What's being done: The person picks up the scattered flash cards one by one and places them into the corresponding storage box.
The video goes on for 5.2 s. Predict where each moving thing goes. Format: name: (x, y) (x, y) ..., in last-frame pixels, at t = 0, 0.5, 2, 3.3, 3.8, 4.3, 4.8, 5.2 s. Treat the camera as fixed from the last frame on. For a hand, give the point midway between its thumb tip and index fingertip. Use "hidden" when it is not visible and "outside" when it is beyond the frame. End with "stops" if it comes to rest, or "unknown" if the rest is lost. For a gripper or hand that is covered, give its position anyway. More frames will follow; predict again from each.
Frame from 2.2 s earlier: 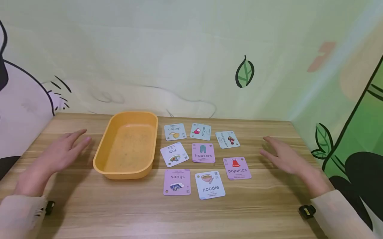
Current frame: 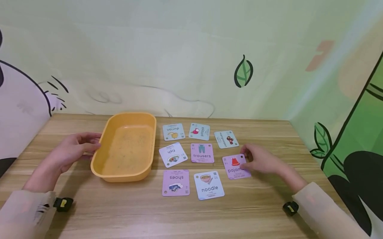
pink pajamas flash card: (236, 166) (237, 166) (215, 152) (179, 151) (164, 151) (150, 152) (148, 159) (144, 159)
right hand: (235, 158) (235, 155) (219, 142) (187, 140) (175, 140) (163, 141) (153, 142) (153, 146)

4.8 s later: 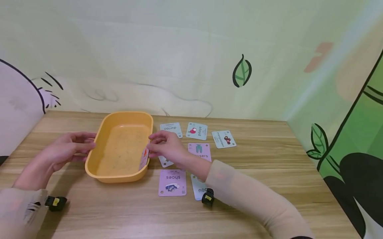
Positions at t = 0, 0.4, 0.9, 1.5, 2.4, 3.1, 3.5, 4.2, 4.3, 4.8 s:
pink pajamas flash card: (144, 158) (141, 158) (129, 164) stops
right hand: (150, 141) (150, 145) (152, 143) (173, 142) (207, 137) (219, 134) (220, 136) (222, 134) stops

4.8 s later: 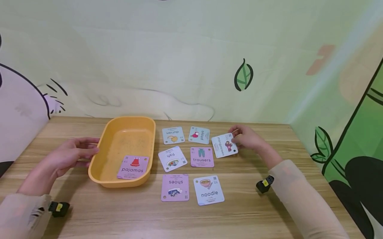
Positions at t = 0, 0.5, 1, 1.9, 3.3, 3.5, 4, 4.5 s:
light blue mangosteen flash card: (224, 145) (216, 141) (196, 145) (156, 150) (141, 160) (136, 164) stops
right hand: (225, 135) (219, 131) (200, 135) (165, 139) (153, 151) (153, 150) (172, 147) (188, 154)

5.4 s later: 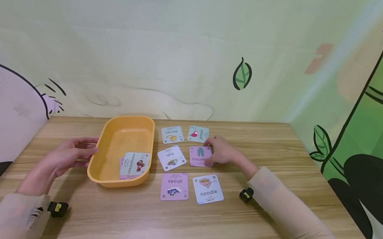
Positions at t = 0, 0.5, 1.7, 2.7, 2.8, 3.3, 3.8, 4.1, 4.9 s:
pink trousers flash card: (200, 156) (200, 156) (191, 146) (157, 148) (156, 148) (144, 152) (140, 156) (134, 159) (132, 162)
right hand: (201, 153) (201, 150) (196, 137) (166, 139) (164, 140) (154, 143) (150, 147) (149, 147) (157, 139)

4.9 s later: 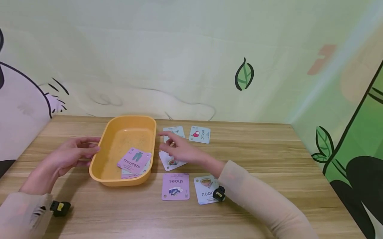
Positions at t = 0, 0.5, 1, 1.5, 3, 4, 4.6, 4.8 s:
light blue pitaya flash card: (200, 134) (200, 134) (200, 134) (200, 134) (200, 143) (193, 144) (181, 146) (176, 147)
right hand: (159, 139) (180, 140) (194, 135) (199, 130) (202, 136) (197, 136) (186, 137) (183, 137)

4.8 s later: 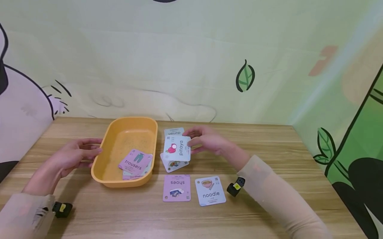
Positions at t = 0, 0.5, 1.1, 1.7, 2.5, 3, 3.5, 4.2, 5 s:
light blue pitaya flash card: (177, 148) (165, 151) (153, 155) (143, 155) (136, 159) stops
right hand: (184, 139) (173, 141) (162, 144) (155, 149) (151, 149) (163, 149) (179, 155) (196, 170) (209, 181)

